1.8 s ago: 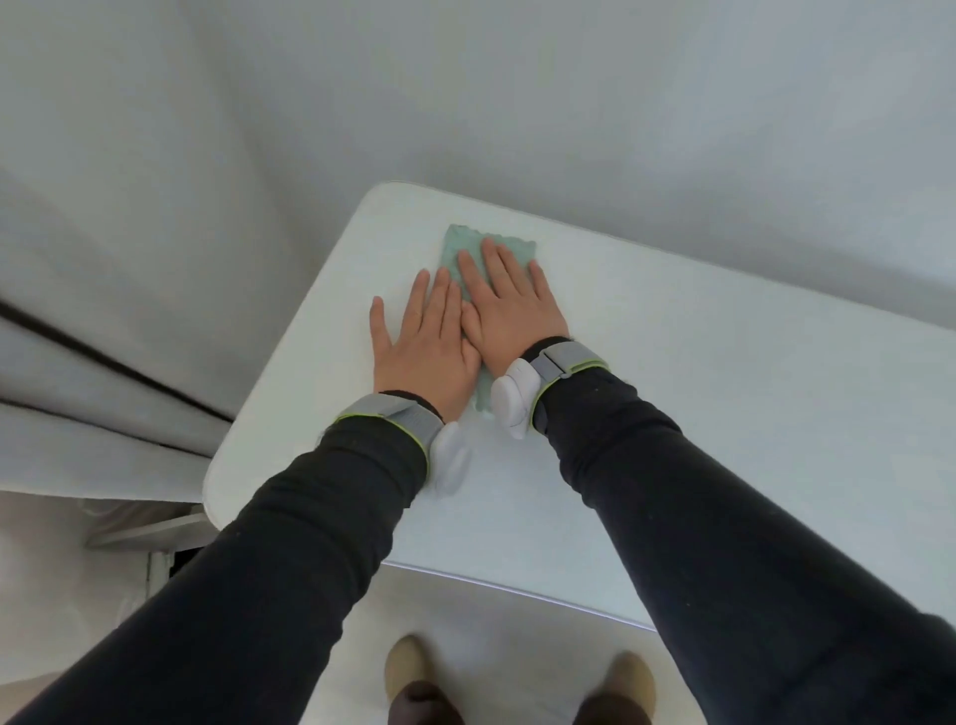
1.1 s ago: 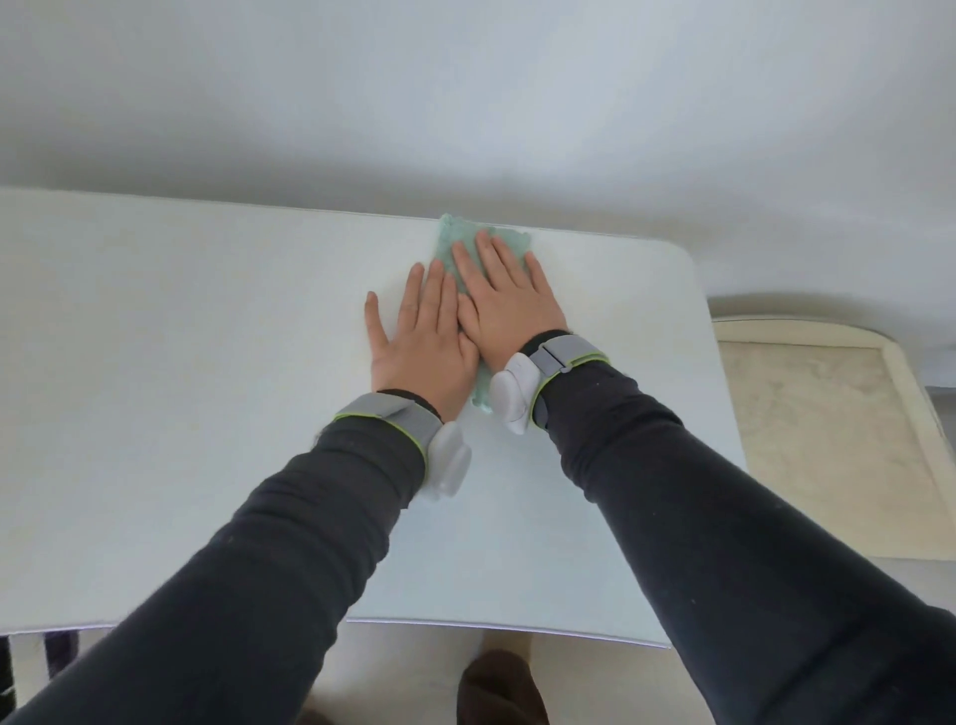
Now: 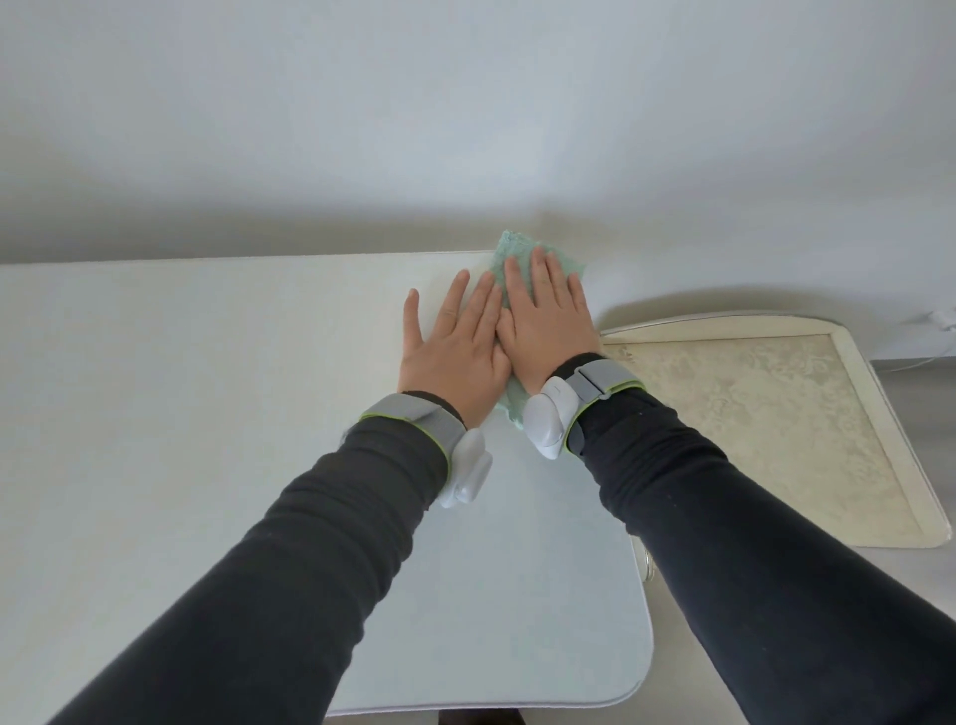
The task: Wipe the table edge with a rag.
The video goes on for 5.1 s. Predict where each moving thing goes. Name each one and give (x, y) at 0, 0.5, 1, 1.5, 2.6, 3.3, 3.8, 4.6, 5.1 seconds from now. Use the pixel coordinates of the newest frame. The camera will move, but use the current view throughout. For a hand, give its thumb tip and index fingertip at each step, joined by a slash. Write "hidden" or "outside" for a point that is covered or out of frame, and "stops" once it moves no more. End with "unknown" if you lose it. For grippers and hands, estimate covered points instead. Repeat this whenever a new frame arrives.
light green rag: (527, 296) (344, 298) (122, 309) outside outside outside outside (268, 255) (445, 252)
left hand: (502, 333)/(498, 279) (308, 328)/(309, 272) (75, 330)/(78, 271) outside outside outside outside (226, 267)/(247, 232) (419, 259)/(426, 245)
right hand: (506, 303)/(516, 252) (325, 297)/(337, 244) (104, 296)/(118, 240) outside outside outside outside (255, 280)/(259, 243) (434, 268)/(430, 239)

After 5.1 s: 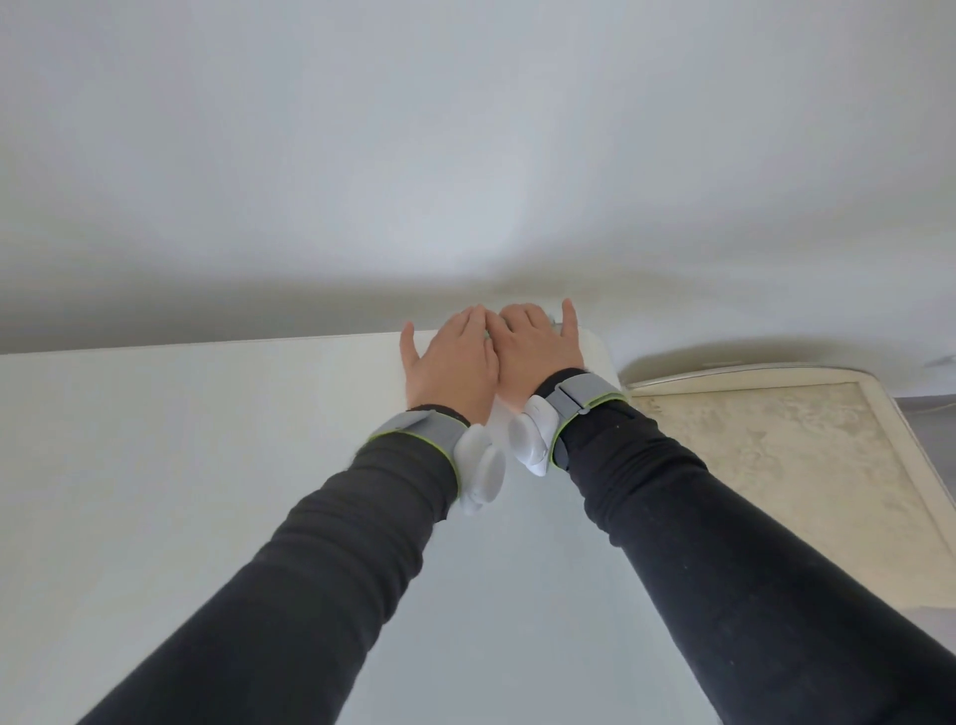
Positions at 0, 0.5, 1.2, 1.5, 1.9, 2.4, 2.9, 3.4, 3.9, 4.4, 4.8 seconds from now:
light green rag: (500, 326) (552, 355) (633, 401) (665, 519) (724, 697) outside outside outside outside outside outside
left hand: (479, 336)/(481, 318) (570, 333)/(580, 304) (610, 434)/(648, 388) (646, 569)/(679, 516) outside/(727, 705) outside outside outside outside outside outside
right hand: (491, 342)/(483, 310) (584, 350)/(579, 308) (599, 444)/(646, 380) (627, 564)/(679, 499) outside/(731, 667) outside outside outside outside outside outside

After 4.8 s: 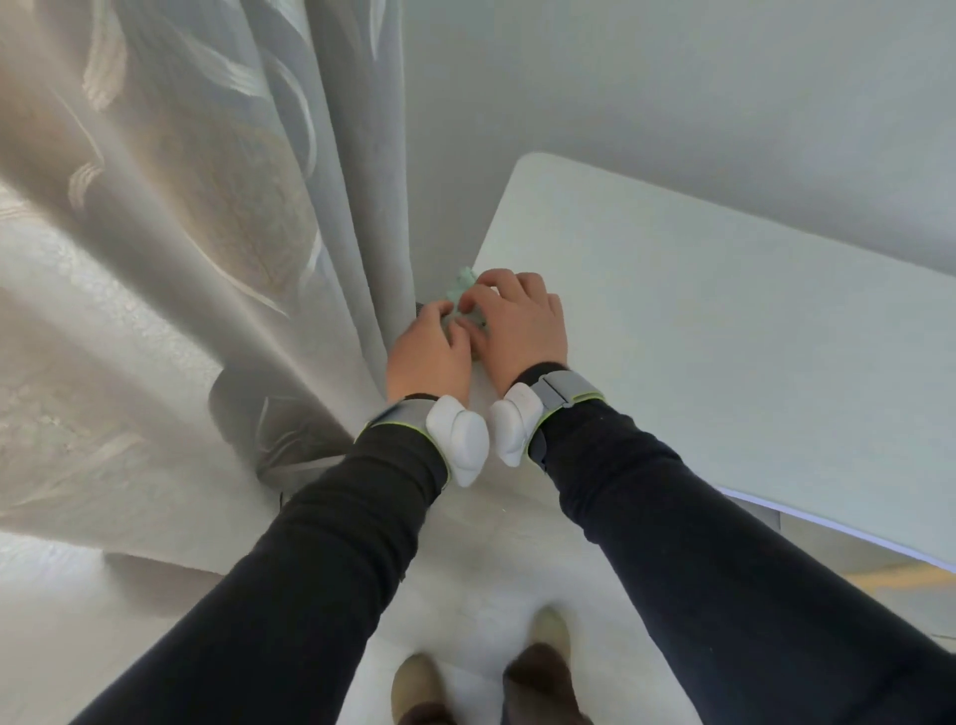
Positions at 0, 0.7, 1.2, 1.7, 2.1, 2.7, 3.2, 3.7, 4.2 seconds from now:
light green rag: (462, 299) (512, 187) (536, 161) (631, 182) (744, 213) (917, 267) outside outside outside
left hand: (448, 318)/(445, 299) (501, 189)/(503, 186) (521, 159)/(517, 155) (622, 176)/(631, 159) (737, 211)/(746, 191) (912, 271)/(917, 246) outside outside outside
right hand: (460, 315)/(465, 306) (514, 189)/(503, 180) (542, 155)/(534, 140) (637, 177)/(637, 169) (755, 212)/(753, 196) (933, 269)/(918, 257) outside outside outside

